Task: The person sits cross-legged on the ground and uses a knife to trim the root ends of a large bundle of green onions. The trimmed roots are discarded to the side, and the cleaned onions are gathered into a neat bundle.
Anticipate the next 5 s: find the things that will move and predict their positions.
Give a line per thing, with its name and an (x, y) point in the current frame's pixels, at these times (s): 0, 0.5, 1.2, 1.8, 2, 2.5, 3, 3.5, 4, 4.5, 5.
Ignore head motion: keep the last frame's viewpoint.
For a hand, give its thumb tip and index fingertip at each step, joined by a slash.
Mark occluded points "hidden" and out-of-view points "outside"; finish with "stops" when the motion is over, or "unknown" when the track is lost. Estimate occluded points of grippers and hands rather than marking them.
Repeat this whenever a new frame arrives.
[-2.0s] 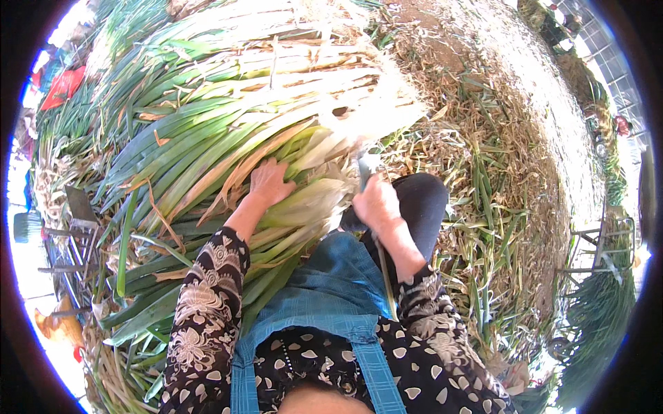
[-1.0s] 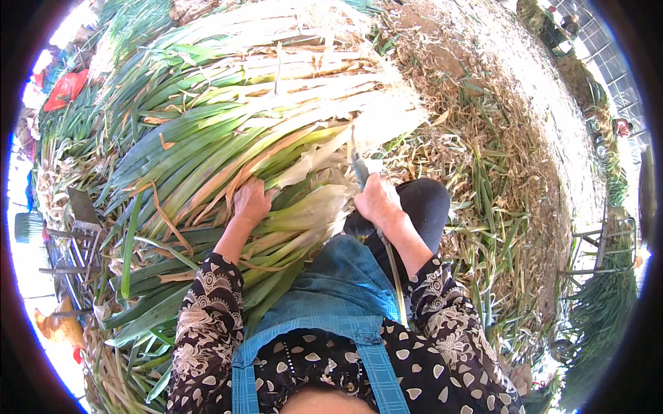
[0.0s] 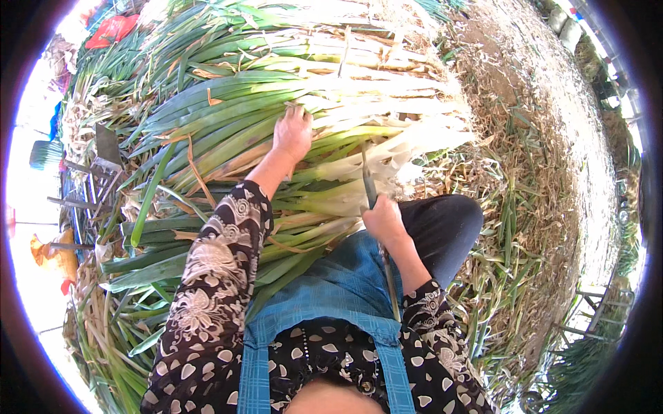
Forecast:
grey-handled trimming tool: (370, 186) (376, 201) (383, 203) (430, 174) (404, 182) (345, 222) (351, 208) (352, 208) (389, 194) (425, 176) (416, 173)
green onion: hidden (327, 135) (335, 140) (339, 141) (337, 149) (326, 160) (326, 151) (324, 152) (328, 149) (323, 156) (301, 171)
left hand: (313, 129)/(309, 121) (328, 153)/(340, 131) (333, 151)/(333, 135) (339, 152)/(332, 135) (332, 158)/(331, 144) (324, 165)/(326, 152) (331, 158)/(333, 143) (331, 152)/(330, 126) (326, 156)/(325, 137) (319, 164)/(318, 149) (295, 181)/(292, 164)
right hand: (367, 218)/(376, 209) (372, 231)/(384, 225) (382, 222)/(394, 219) (416, 192)/(421, 195) (400, 205)/(405, 203) (353, 250)/(363, 241) (353, 235)/(363, 228) (353, 242)/(361, 231) (386, 222)/(393, 217) (415, 192)/(423, 196) (410, 191)/(417, 193)

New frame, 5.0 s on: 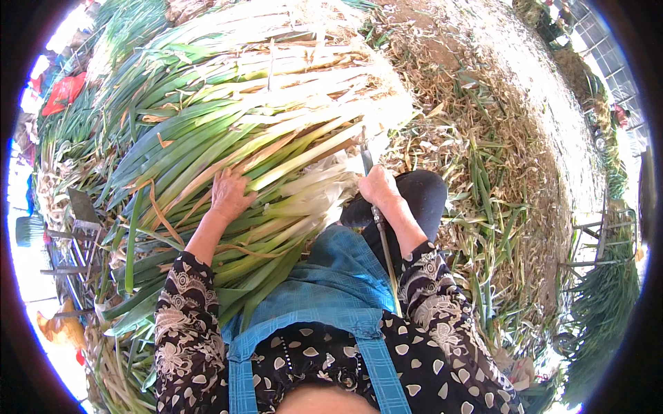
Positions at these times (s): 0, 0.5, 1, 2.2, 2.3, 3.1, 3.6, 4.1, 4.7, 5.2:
grey-handled trimming tool: (367, 158) (320, 182) (317, 184) (370, 150) (369, 151) (286, 196) (289, 190) (314, 211) (341, 186) (367, 160)
green onion: (254, 185) (258, 207) (258, 207) hidden hidden hidden hidden hidden hidden hidden
green onion: hidden (259, 172) (276, 166) (258, 191) (258, 190) hidden hidden hidden hidden hidden
green onion: hidden hidden hidden hidden hidden (233, 158) (244, 153) (256, 178) (257, 180) (262, 180)
left hand: (254, 196)/(248, 182) (262, 182)/(255, 171) (284, 171)/(275, 161) (260, 196)/(249, 193) (260, 197)/(249, 195) (244, 159)/(234, 152) (248, 160)/(244, 147) (263, 187)/(251, 177) (257, 185)/(245, 178) (270, 191)/(259, 174)
right hand: (365, 177)/(373, 177) (331, 203)/(337, 201) (323, 213)/(329, 204) (365, 171)/(371, 170) (366, 170)/(372, 169) (302, 213)/(309, 203) (306, 209)/(310, 199) (319, 243)/(325, 230) (333, 216)/(346, 201) (356, 185)/(365, 179)

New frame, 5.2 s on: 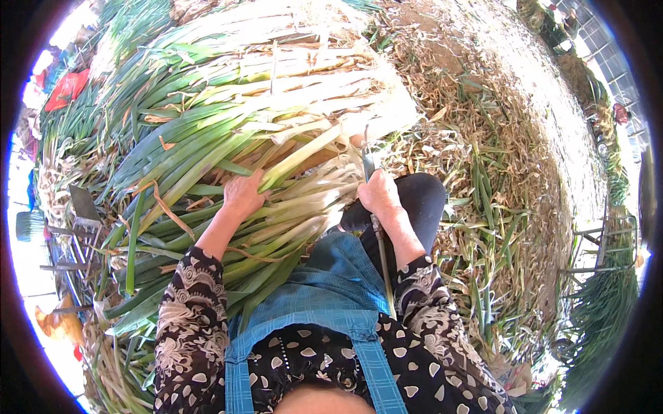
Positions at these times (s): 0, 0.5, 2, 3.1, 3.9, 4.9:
grey-handled trimming tool: (369, 165) (361, 159) (326, 204) (315, 198) (303, 224) (313, 222)
green onion: (263, 182) (258, 194) (249, 212) hidden hidden hidden
green onion: hidden hidden (237, 136) (245, 178) (234, 199) (222, 226)
left hand: (270, 194)/(260, 176) (256, 205)/(251, 189) (242, 145)/(235, 131) (248, 184)/(242, 177) (242, 204)/(229, 197) (232, 229)/(218, 214)
right hand: (357, 189)/(366, 183) (362, 177)/(369, 174) (326, 233)/(335, 224) (322, 231)/(330, 218) (326, 241)/(330, 232) (330, 242)/(337, 233)

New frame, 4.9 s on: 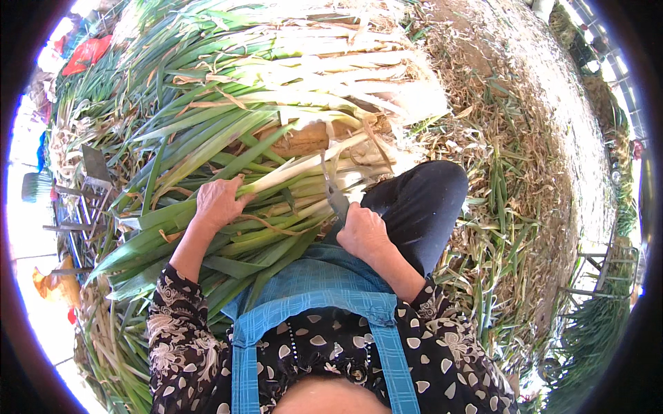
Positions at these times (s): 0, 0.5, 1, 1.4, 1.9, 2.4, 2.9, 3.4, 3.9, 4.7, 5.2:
grey-handled trimming tool: (337, 199) (347, 178) (362, 169) (332, 189) (319, 200) (341, 201) (323, 208) (341, 185) (346, 180) (359, 157) (356, 155)
green onion: (245, 191) (232, 200) (223, 217) (231, 202) stops
green onion: hidden hidden hidden hidden (249, 174) (263, 170) (262, 166) (269, 160) (266, 155) (258, 193) (252, 210)
left hand: (253, 197)/(240, 181) (240, 207)/(225, 189) (237, 224)/(222, 213) (264, 89)/(265, 67) (272, 146)/(264, 144) (279, 169)/(272, 161) (272, 157)/(269, 143) (270, 161)/(268, 154) (273, 161)/(263, 156) (259, 200)/(248, 198) (243, 224)/(243, 218)
right hand: (351, 221)/(359, 213) (356, 203)/(365, 197) (357, 195)/(366, 191) (337, 216)/(349, 204) (333, 229)/(337, 213) (346, 231)/(356, 220) (325, 232)/(341, 224) (338, 215)/(349, 207) (339, 211)/(355, 205) (352, 175)/(367, 179) (363, 178)/(368, 177)

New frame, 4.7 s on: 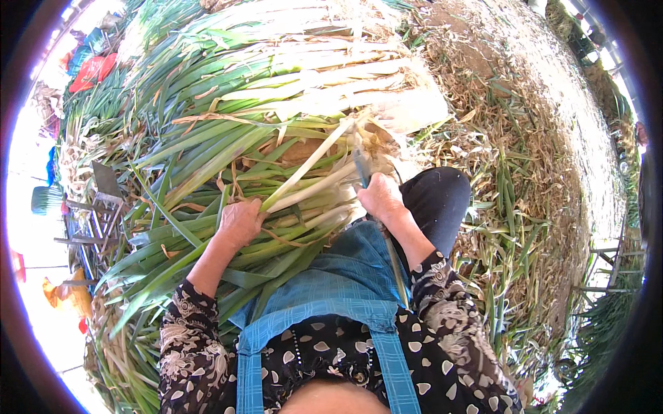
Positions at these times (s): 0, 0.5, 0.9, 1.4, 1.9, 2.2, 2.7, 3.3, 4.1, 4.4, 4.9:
grey-handled trimming tool: (362, 169) (358, 166) (352, 169) (330, 160) (321, 164) (319, 155) (330, 159) (355, 190) (324, 199) (328, 197) (334, 180)
green onion: (263, 207) (258, 224) (258, 240) (245, 240) stops
thick green onion: hidden hidden hidden hidden (269, 115) (275, 120) (288, 122) (283, 169) (291, 143) (291, 146) (295, 148)
left hand: (265, 214)/(255, 212) (251, 238)/(251, 232) (252, 257)/(251, 250) (281, 131)/(274, 110) (285, 120)/(277, 107) (288, 125)/(277, 119) (291, 132)/(282, 114) (285, 185)/(276, 159) (286, 141)/(286, 132) (293, 140)/(294, 128) (298, 154)/(288, 136)
right hand: (356, 187)/(371, 189) (366, 189)/(372, 187) (355, 188)/(370, 190) (327, 186)/(345, 187) (318, 189)/(334, 187) (314, 180)/(332, 179) (322, 185)/(337, 178) (349, 217)/(355, 206) (329, 218)/(348, 210) (334, 219)/(351, 210) (344, 211)/(355, 200)

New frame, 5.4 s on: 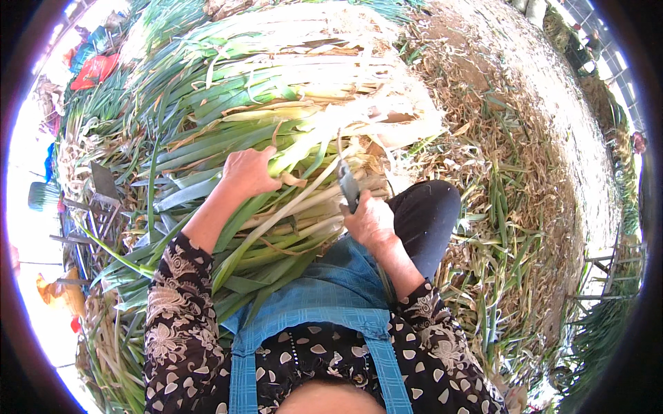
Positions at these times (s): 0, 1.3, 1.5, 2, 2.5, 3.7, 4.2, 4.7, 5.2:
grey-handled trimming tool: (348, 183) (371, 182) (371, 186) (371, 181) (333, 192) (334, 195) (336, 187) (367, 175) (375, 172)
thick green onion: (276, 166) (258, 215) (253, 220) (250, 217) (260, 239) stops
green onion: hidden hidden hidden hidden hidden (272, 151) (280, 153) (273, 150) (261, 171)
left hand: (278, 181)/(271, 159) (260, 236)/(252, 206) (256, 238)/(249, 210) (247, 231)/(246, 207) (260, 240)/(257, 214) (268, 158)/(269, 152) (275, 163)/(279, 149) (276, 161)/(269, 144) (263, 180)/(254, 168)
right hand: (347, 211)/(364, 204) (364, 203)/(379, 203) (360, 211)/(376, 210) (361, 206)/(373, 208) (329, 212)/(345, 210) (319, 223)/(338, 221) (341, 205)/(355, 206) (364, 198)/(377, 195) (377, 191)/(385, 189)

